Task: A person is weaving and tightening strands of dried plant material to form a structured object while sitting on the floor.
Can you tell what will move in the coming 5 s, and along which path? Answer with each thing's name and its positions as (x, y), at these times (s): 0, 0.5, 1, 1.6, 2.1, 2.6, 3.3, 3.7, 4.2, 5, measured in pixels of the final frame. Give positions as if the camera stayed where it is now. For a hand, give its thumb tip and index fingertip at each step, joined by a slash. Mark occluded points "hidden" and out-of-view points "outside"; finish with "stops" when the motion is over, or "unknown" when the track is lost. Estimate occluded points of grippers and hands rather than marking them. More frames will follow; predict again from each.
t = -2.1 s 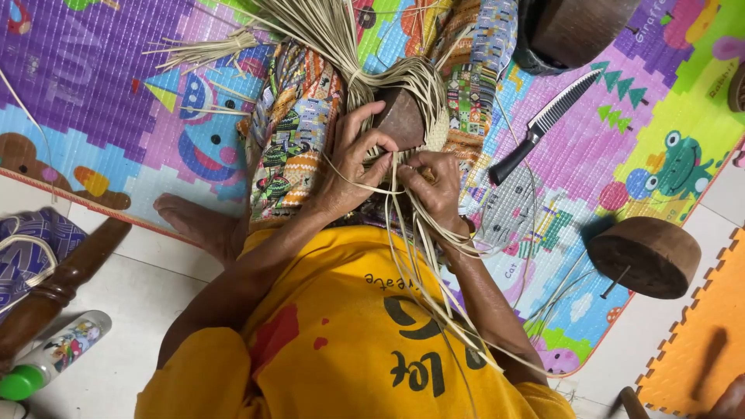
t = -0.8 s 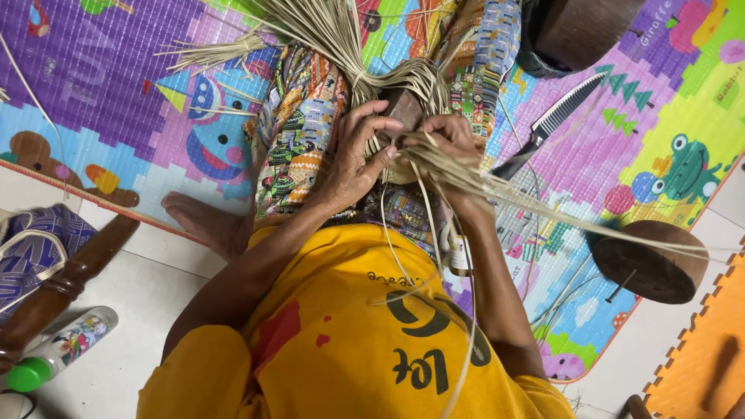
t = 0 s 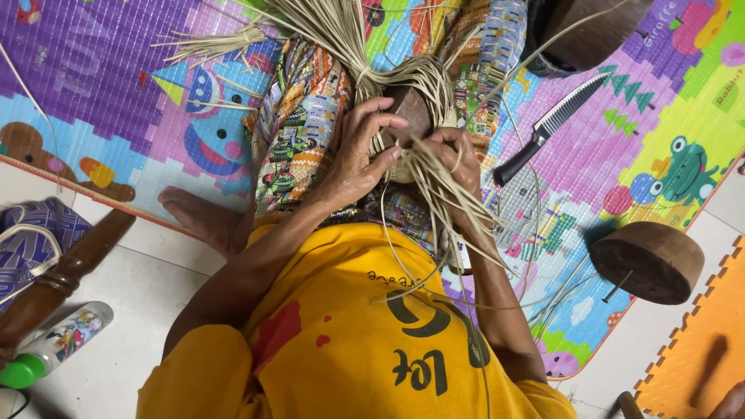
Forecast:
woven straw piece on a wooden mold: (406, 128) (408, 127) (409, 126) (407, 126) (408, 124) (406, 125) (404, 123) (400, 123) (411, 118) (425, 118)
left hand: (400, 145)/(404, 124) (400, 146)/(405, 125) (402, 146)/(406, 140) (402, 153)/(408, 144) (402, 150)/(411, 132) (412, 149)/(415, 139) (412, 151)/(417, 142) (407, 160)/(413, 136) (399, 147)/(432, 134) (415, 124)/(441, 125)
right hand: (418, 154)/(419, 145) (417, 150)/(420, 146) (420, 158)/(424, 150) (423, 156)/(421, 156) (420, 135)/(422, 132) (415, 171)/(423, 169) (428, 167)/(424, 160) (420, 137)/(425, 135) (456, 151)/(455, 140) (440, 162)/(461, 142)

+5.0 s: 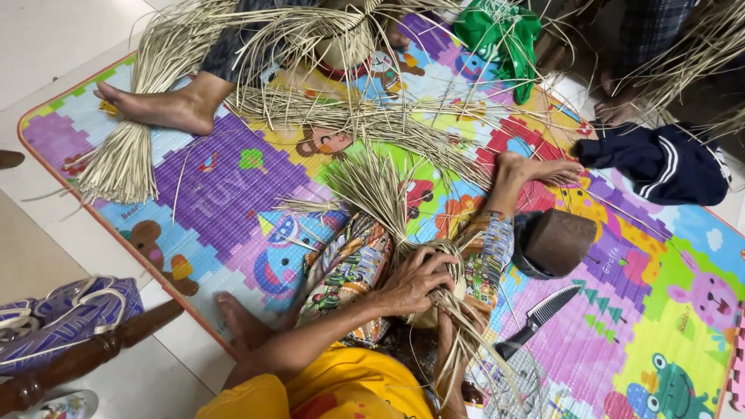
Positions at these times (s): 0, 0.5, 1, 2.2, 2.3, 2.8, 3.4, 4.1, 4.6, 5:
woven straw piece on a wooden mold: (433, 283) (430, 276) (420, 266) (418, 280) (418, 281) (421, 279) (427, 277) (435, 276) (418, 286) (415, 285)
left hand: (426, 287)/(444, 290) (439, 282)/(445, 283) (423, 180)/(410, 172) (433, 338)/(426, 338) (433, 338)/(427, 338) (432, 333)/(426, 333) (441, 313)/(435, 312) (425, 306)/(429, 303) (244, 228)/(242, 241) (400, 289)/(400, 279)
right hand: (442, 315)/(458, 306) (415, 323)/(421, 311) outside (444, 298)/(444, 300) (444, 299)/(443, 301) (435, 305)/(438, 305) (447, 278)/(447, 280) (631, 311)/(640, 289) (435, 300)/(433, 292) (436, 303)/(432, 298)

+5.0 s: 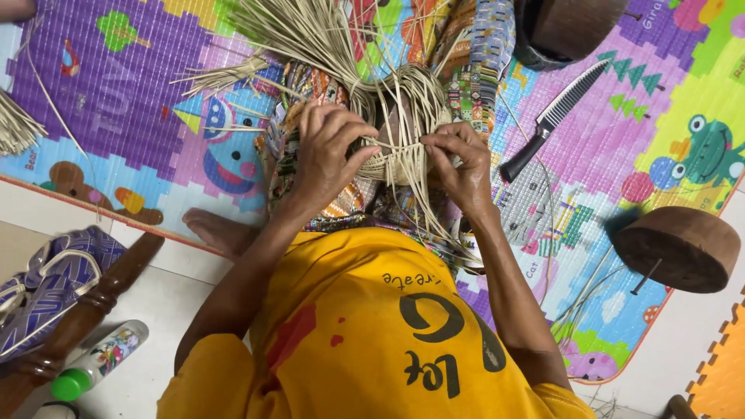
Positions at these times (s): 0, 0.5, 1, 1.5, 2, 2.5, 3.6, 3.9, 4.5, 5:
woven straw piece on a wooden mold: (397, 132) (403, 123) (402, 124) (402, 125) (414, 119) (424, 132) (407, 128) (408, 130) stops
left hand: (378, 144)/(374, 131) (364, 152)/(363, 151) (361, 153)/(360, 154) (357, 157)/(355, 156) (344, 119)/(339, 114) (237, 80)/(238, 79) (386, 130)/(384, 109) (410, 125)/(392, 104) (417, 117)/(395, 117) (419, 112)/(401, 120)
right hand: (430, 145)/(424, 140) (374, 170)/(392, 160) (403, 151)/(406, 168) (402, 149)/(405, 152) (364, 154)/(376, 153) (376, 154)/(388, 154) (471, 122)/(475, 111) (447, 203)/(449, 147) (416, 180)/(423, 139) (418, 162)/(425, 136)

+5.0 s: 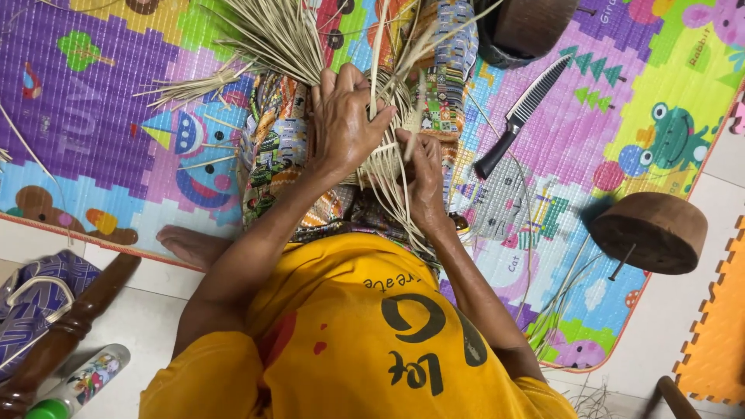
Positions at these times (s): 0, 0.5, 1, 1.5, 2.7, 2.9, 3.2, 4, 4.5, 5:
left hand: (389, 108)/(371, 117) (398, 108)/(396, 95) (438, 130)/(447, 97) (506, 190)/(527, 180) (361, 163)/(359, 142) (358, 163)/(361, 158) (365, 158)/(361, 156) (365, 161)/(367, 156) (367, 154)/(368, 154) (366, 156)/(366, 134)
right hand: (392, 158)/(396, 131) (414, 140)/(403, 150) (405, 149)/(413, 123) (417, 141)/(413, 125) (363, 144)/(367, 150) (361, 162)/(370, 164) (362, 180)/(365, 174) (372, 166)/(380, 155) (369, 175)/(372, 178) (378, 145)/(379, 150)

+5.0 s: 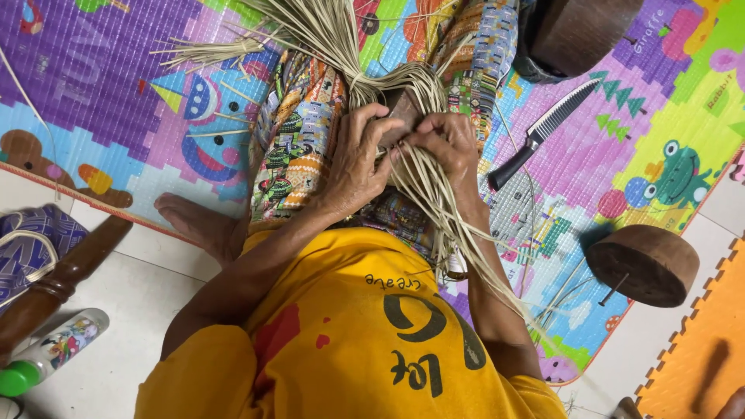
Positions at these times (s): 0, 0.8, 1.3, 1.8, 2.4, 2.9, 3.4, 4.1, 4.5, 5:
left hand: (394, 146)/(400, 124) (400, 145)/(407, 136) (408, 146)/(410, 130) (412, 146)/(412, 138) (414, 152)/(418, 134) (394, 138)/(418, 131) (444, 128)/(429, 130) (414, 63)/(426, 50) outside/(384, 13) (436, 183)/(442, 171)
right hand: (411, 137)/(410, 142) (417, 142)/(417, 147) (422, 133)/(422, 136) (425, 141)/(427, 144) (429, 143)/(433, 145) (423, 172)/(426, 171) (429, 177)/(446, 150) (476, 266)/(471, 256) (484, 239)/(539, 215) (447, 149)/(440, 132)

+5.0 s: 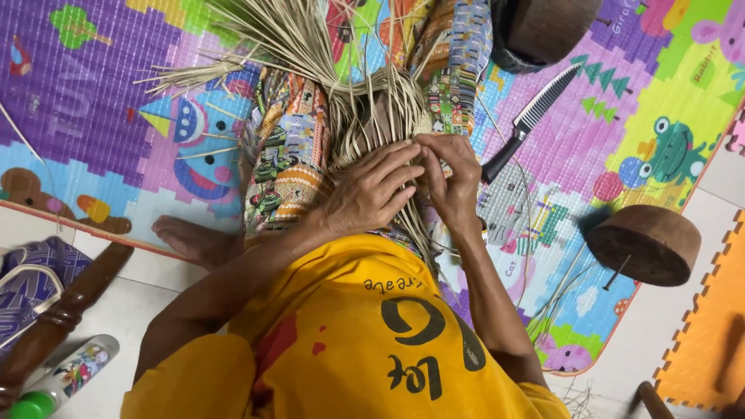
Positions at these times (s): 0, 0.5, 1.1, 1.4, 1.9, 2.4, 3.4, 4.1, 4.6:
left hand: (415, 184)/(421, 171) (405, 195)/(403, 187) (411, 179)/(407, 172) (409, 174)/(404, 168) (422, 135)/(427, 113) (421, 132)/(445, 102) (367, 128)/(366, 116) (343, 158)/(339, 157) (338, 161)/(335, 160)
right hand: (424, 149)/(414, 134) (408, 142)/(411, 133) (414, 140)/(413, 137) (405, 137)/(407, 137) (422, 132)/(420, 135) (477, 114)/(469, 107) (418, 138)/(411, 132) (382, 157)/(389, 147) (371, 155)/(378, 149)

